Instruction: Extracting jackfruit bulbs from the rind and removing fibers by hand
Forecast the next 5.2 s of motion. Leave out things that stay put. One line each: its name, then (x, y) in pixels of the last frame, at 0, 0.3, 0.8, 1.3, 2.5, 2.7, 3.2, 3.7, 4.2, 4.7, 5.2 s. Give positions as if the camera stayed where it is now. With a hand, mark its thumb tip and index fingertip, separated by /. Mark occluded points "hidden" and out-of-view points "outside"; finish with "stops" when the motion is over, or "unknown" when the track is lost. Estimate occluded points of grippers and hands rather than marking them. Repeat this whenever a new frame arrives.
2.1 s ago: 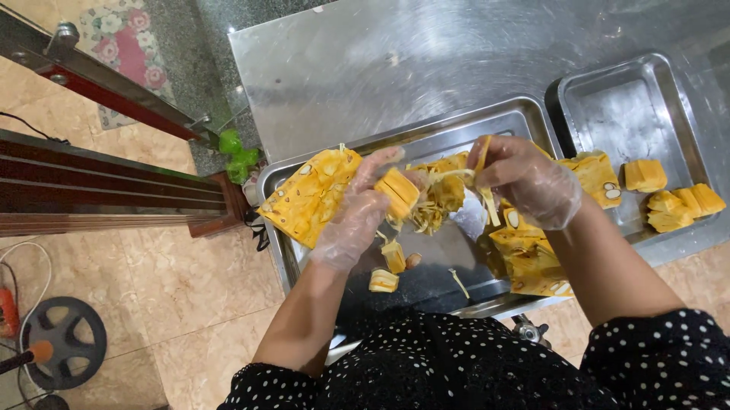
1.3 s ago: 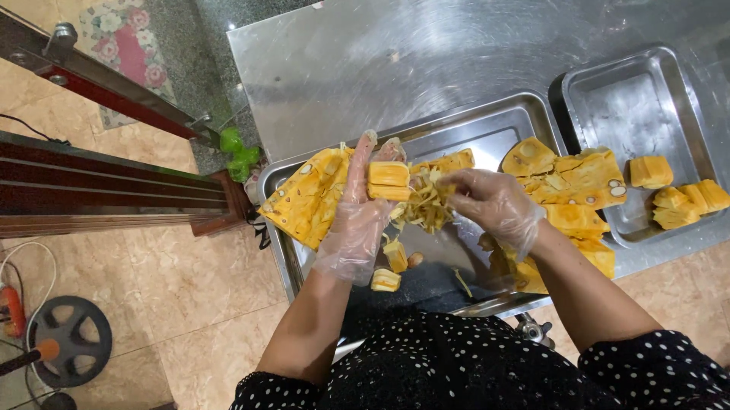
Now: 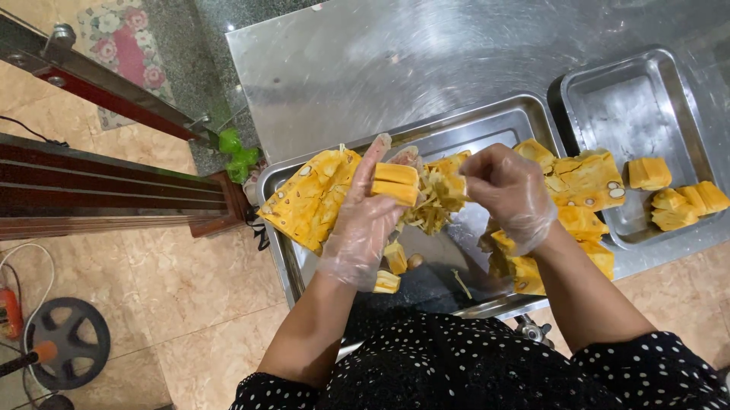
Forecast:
large yellow jackfruit bulb: (395, 184) (391, 189) (389, 192) (395, 193) (403, 193) (408, 194) (407, 191) (411, 214) (391, 203) (411, 223) (429, 202)
curled yellow jackfruit fiber: hidden hidden hidden hidden hidden hidden hidden (429, 179) (427, 130) (432, 139) (432, 139)
left hand: (403, 198)/(384, 137) (388, 185)/(385, 142) (383, 185)/(380, 148) (395, 187)/(389, 147) (404, 188)/(401, 153) (412, 190)/(410, 151) (415, 192)/(417, 131) (411, 214)/(443, 139) (377, 208)/(399, 128) (401, 231)/(425, 146) (423, 205)/(410, 146)
right hand: (463, 185)/(459, 172) (434, 202)/(433, 191) (425, 199)/(430, 207) (414, 197)/(420, 191) (421, 192)/(421, 186) (431, 191)/(424, 185) (435, 186)/(429, 178) (448, 163)/(449, 159) (469, 187)/(461, 182) (427, 217)/(422, 205) (448, 192)/(451, 188)

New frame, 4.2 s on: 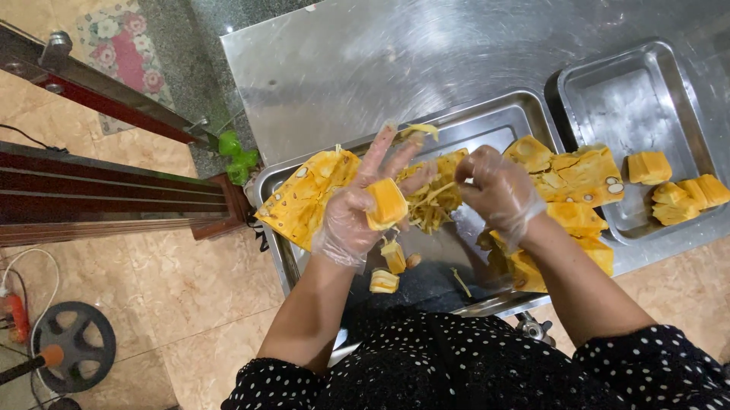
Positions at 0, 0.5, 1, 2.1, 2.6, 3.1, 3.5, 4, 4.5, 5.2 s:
large yellow jackfruit bulb: (386, 204) (406, 223) (425, 201) (418, 203) (412, 197) (414, 194) (416, 194) (413, 193) (396, 192) (402, 212)
left hand: (372, 209)/(393, 128) (396, 232)/(419, 146) (417, 205)/(404, 146) (418, 212)/(397, 138) (410, 207)/(383, 140) (413, 202)/(386, 136) (414, 205)/(385, 137) (424, 192)/(385, 134) (384, 186)/(374, 135) (389, 209)/(387, 148)
right hand: (466, 186)/(458, 180) (422, 217)/(417, 205) (443, 191)/(446, 187) (438, 203)/(432, 192) (433, 209)/(428, 193) (438, 207)/(429, 187) (441, 195)/(435, 187) (440, 197)/(435, 187) (451, 167)/(461, 151) (462, 154)/(468, 131)

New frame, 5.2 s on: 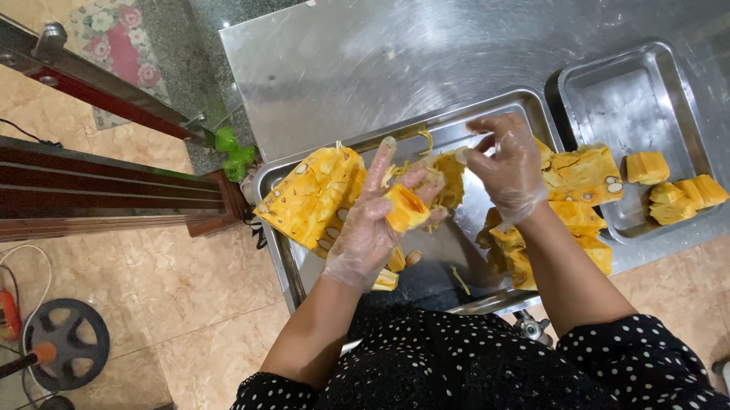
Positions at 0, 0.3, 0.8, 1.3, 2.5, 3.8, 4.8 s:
large yellow jackfruit bulb: (405, 208) (396, 197) (423, 200) (503, 201) (647, 206) stops
small jackfruit bulb with pale fibers: (396, 259) (396, 259) (396, 259) (396, 259) (396, 259) (388, 208) (395, 201)
left hand: (392, 205)/(389, 144) (382, 192)/(373, 138) (427, 210)/(403, 151) (512, 225)/(495, 181) (308, 207)/(317, 195) (400, 226)/(380, 186) (393, 197)/(381, 180)
right hand: (464, 151)/(470, 127) (450, 195)/(447, 158) (439, 201)/(429, 166) (508, 201)/(508, 176) (526, 178)/(521, 167) (400, 203)/(400, 189) (397, 217)/(400, 186)

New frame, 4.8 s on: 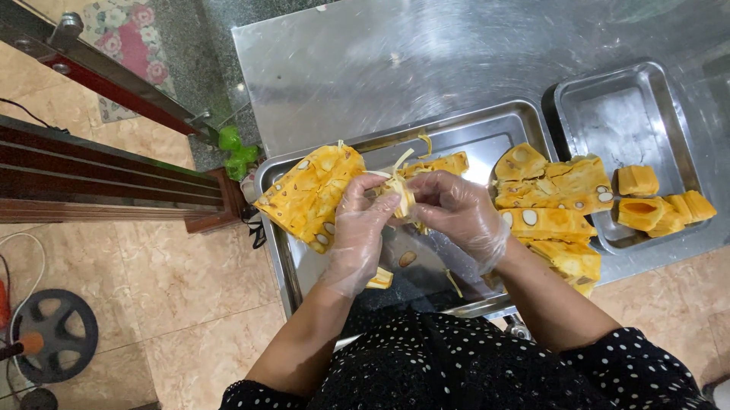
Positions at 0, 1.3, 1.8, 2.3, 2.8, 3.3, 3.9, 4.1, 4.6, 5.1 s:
small jackfruit bulb with pale fibers: (398, 198) (405, 200) (415, 211) (404, 204) (423, 219) (416, 206) (410, 198) (412, 196) (412, 203) (404, 194)
left hand: (396, 195)/(385, 178) (401, 194)/(394, 179) (415, 217)/(412, 181) (400, 211)/(400, 178) (418, 217)/(397, 161) (397, 193)/(385, 165) (405, 198)/(396, 172) (410, 199)/(391, 160) (409, 215)/(387, 149) (418, 208)/(378, 143)
right hand: (400, 213)/(404, 183) (413, 214)/(404, 166) (437, 181)/(432, 178) (446, 180)/(444, 166) (437, 210)/(411, 173) (429, 197)/(418, 177) (431, 195)/(424, 178) (429, 196)/(422, 185) (432, 201)/(433, 193) (423, 200)/(417, 187)

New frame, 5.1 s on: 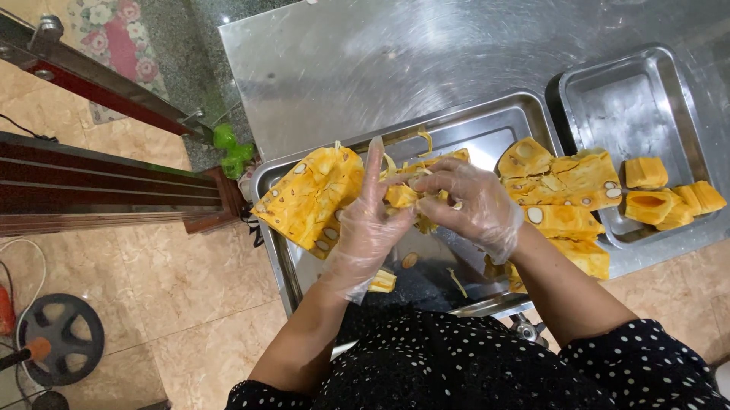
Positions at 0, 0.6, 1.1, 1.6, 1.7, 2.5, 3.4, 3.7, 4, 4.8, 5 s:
small jackfruit bulb with pale fibers: (400, 197) (404, 200) (409, 203) (406, 201) (408, 204) (411, 208) (412, 197) (415, 201) (427, 225) (412, 197) (411, 198)
left hand: (416, 210)/(373, 144) (411, 210)/(381, 145) (400, 214)/(372, 151) (400, 208)/(373, 151) (401, 211)/(376, 152) (406, 213)/(381, 158) (417, 208)/(385, 155) (419, 215)/(393, 152) (427, 244)/(413, 166) (420, 214)/(391, 147) (418, 215)/(380, 151)
right hand: (421, 201)/(414, 188) (422, 194)/(423, 197) (446, 174)/(449, 172) (426, 201)/(424, 188) (433, 195)/(423, 194) (432, 198)/(420, 196) (437, 193)/(430, 191) (434, 191)/(434, 184) (446, 171)/(445, 165) (422, 196)/(428, 194) (435, 192)/(436, 197)

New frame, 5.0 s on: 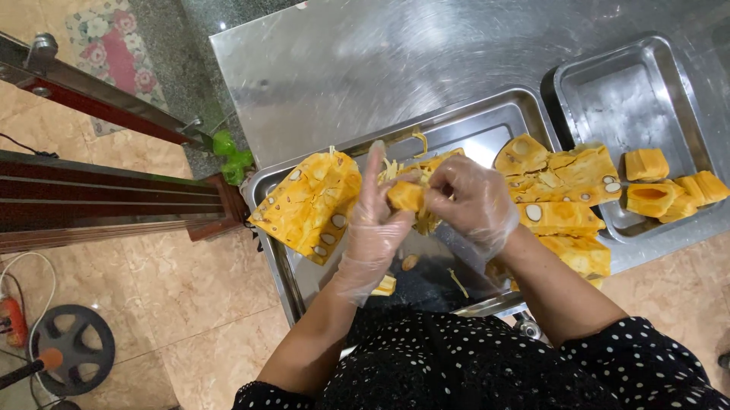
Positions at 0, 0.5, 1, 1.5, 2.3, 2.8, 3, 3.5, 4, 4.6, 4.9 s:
right hand: (429, 189)/(431, 195) (439, 174)/(450, 174) (421, 201)/(422, 192) (425, 204)/(417, 196) (426, 207)/(419, 201) (426, 209)/(423, 205) (429, 204)/(418, 198) (425, 201)/(425, 202) (420, 189)/(426, 194) (418, 195)/(410, 180) (430, 180)/(431, 177)

